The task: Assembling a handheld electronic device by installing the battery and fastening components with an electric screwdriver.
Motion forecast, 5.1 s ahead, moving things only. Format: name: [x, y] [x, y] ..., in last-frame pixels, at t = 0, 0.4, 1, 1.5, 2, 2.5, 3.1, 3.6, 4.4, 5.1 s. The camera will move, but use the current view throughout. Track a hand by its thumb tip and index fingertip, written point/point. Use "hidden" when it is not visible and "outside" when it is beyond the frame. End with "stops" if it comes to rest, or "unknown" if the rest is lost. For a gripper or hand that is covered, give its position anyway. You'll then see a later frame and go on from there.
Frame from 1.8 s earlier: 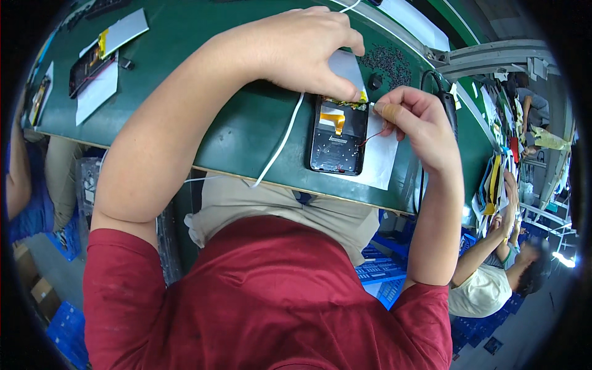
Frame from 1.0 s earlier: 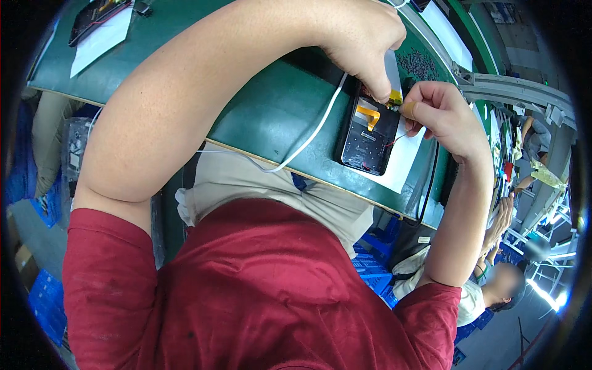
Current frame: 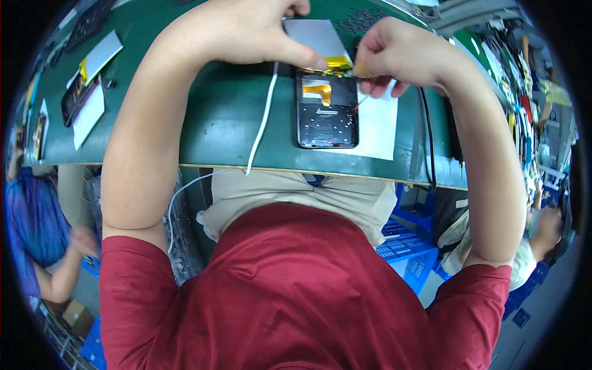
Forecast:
open black device with silver battery: [327, 97] [331, 95] [336, 97] [361, 109] [355, 107] [344, 96] [337, 98] [332, 93] stops
left hand: [318, 68]/[294, 15] [301, 65]/[293, 16] [309, 52]/[299, 12] [315, 136]/[348, 116] [311, 40]/[308, 32] [312, 8]/[316, 5] [315, 16]/[310, 13] [318, 2]/outside [281, 5]/outside [281, 2]/outside
right hand: [353, 70]/[362, 80] [348, 73]/[355, 80] [353, 86]/[359, 69] [362, 88]/[361, 68] [359, 84]/[355, 70] [358, 83]/[355, 73] [358, 91]/[362, 83] outside outside outside

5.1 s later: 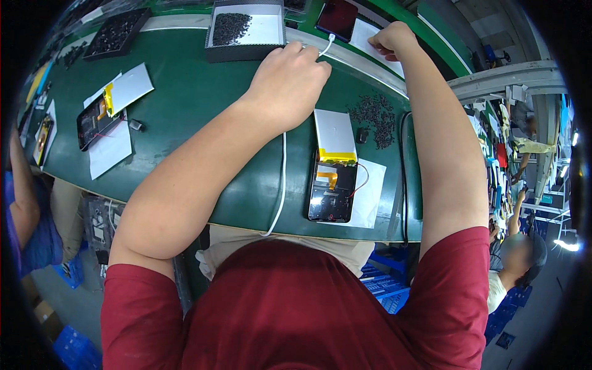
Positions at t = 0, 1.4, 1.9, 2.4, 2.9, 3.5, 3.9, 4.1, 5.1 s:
small white adhesive strip: hidden hidden [370, 43] [363, 44] [370, 98] [387, 125] [393, 135] [394, 164] [330, 199]
left hand: [298, 77]/[316, 68] [302, 84]/[317, 73] [299, 81]/[318, 69] [290, 77]/[313, 65] [349, 102]/[343, 90] [373, 119]/[369, 116] [375, 127]/[375, 122] [368, 121]/[372, 110] [298, 231]/[314, 204]
right hand: [368, 40]/[378, 47] [370, 47]/[372, 44] [364, 48]/[366, 41] [362, 38]/[365, 35] [367, 101]/[372, 54] [388, 130]/[390, 123] [398, 144]/[400, 137] [400, 173]/[400, 169] [349, 199]/[355, 199]

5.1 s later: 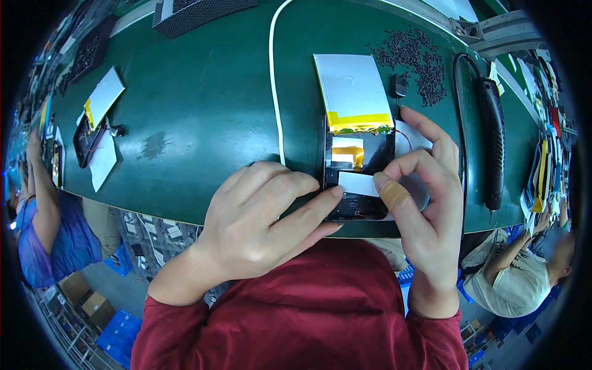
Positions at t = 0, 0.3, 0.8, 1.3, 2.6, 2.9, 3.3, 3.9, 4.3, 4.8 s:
open black device with silver battery: [359, 153] [359, 153] [359, 153] [359, 153] [369, 169] [327, 135] [350, 155] stops
left hand: [318, 226]/[334, 194] [320, 232]/[339, 193] [319, 232]/[341, 192] [335, 226]/[369, 182] [361, 149]/[370, 119] [327, 31]/[328, 22] [323, 38]/[330, 20] [317, 35]/[327, 18] [311, 34]/[323, 20] [329, 38]/[336, 23]
right hand: [388, 182]/[396, 182] [388, 182]/[396, 183] [384, 184]/[393, 178] [403, 162]/[411, 142] [390, 165]/[404, 148] [402, 155]/[405, 145] [388, 127]/[390, 113] [392, 120]/[388, 111] stops

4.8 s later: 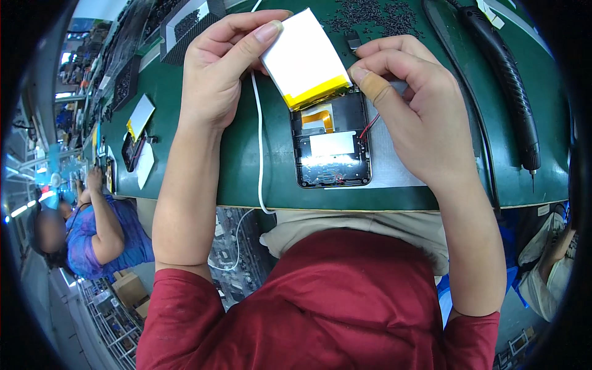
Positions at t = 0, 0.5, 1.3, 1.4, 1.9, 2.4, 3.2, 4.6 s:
open black device with silver battery: [328, 121] [326, 119] [335, 134] [333, 133] [327, 139] [335, 141] [360, 147] hidden
white paper sheet: [386, 158] [386, 158] [386, 158] [386, 158] [386, 158] [386, 158] [336, 117] hidden
left hand: [267, 29]/[278, 15] [259, 27]/[268, 12] [316, 196]/[308, 89] [319, 194]/[308, 84] [322, 191]/[313, 72] [329, 184]/[325, 68] outside [314, 6]/outside
right hand: [363, 76]/[362, 71] [376, 55]/[372, 43] [379, 57]/[379, 42] [381, 58]/[380, 43] [381, 58]/[379, 43] [416, 37]/[415, 18] [365, 178]/[377, 126] unknown

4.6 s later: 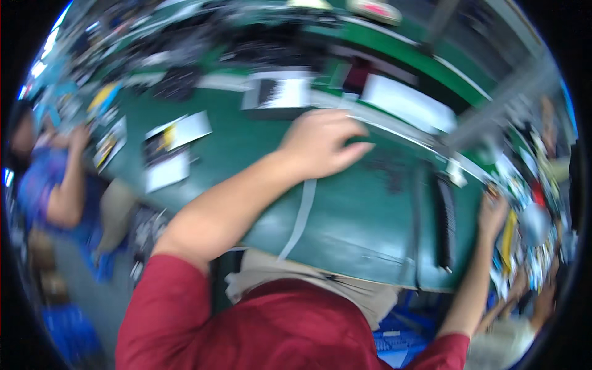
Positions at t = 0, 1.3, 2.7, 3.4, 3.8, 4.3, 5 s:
open black device with silver battery: [166, 142] [174, 140] [350, 218] [359, 214] [362, 220] [356, 222] [352, 228]
white paper sheet: [167, 169] [177, 166] [340, 248] [351, 260] [353, 257] stops
left hand: [368, 148]/[363, 136] [177, 157]/[170, 121] [314, 260]/[323, 242] [321, 238]/[332, 200] [328, 200]/[325, 192] [325, 192]/[324, 184] [331, 266]/[339, 232]
right hand: [489, 198]/[496, 196] [492, 189]/[501, 189] [400, 205]/[393, 212] [386, 164]/[392, 172] [388, 168]/[389, 175] [364, 177]/[369, 173] [371, 240]/[373, 222]

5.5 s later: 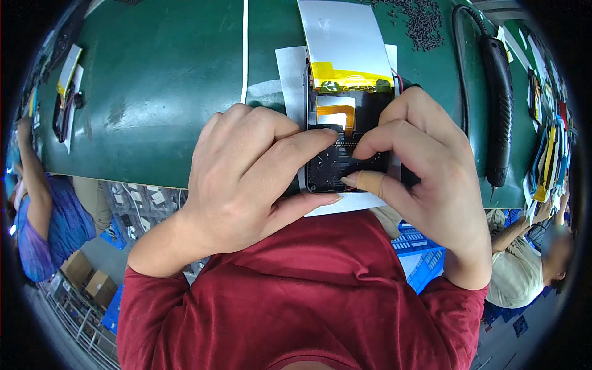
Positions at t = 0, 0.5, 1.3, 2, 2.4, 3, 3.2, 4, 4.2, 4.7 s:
open black device with silver battery: [350, 120] [349, 122] [345, 111] [342, 110] [350, 119] stops
black corded electric screwdriver: [499, 109] [499, 109] [499, 109] [563, 128] hidden hidden hidden hidden hidden hidden
left hand: [315, 198]/[320, 137] [309, 197]/[312, 151] [312, 187]/[333, 141] [316, 176]/[333, 138] [316, 81]/[316, 48] [365, 10]/outside [383, 30]/[384, 10] [396, 26]/[402, 16] [399, 27]/[404, 14] [402, 17]/[405, 5]
right hand: [365, 176]/[372, 142] [365, 181]/[371, 134] [365, 191]/[368, 152] unknown

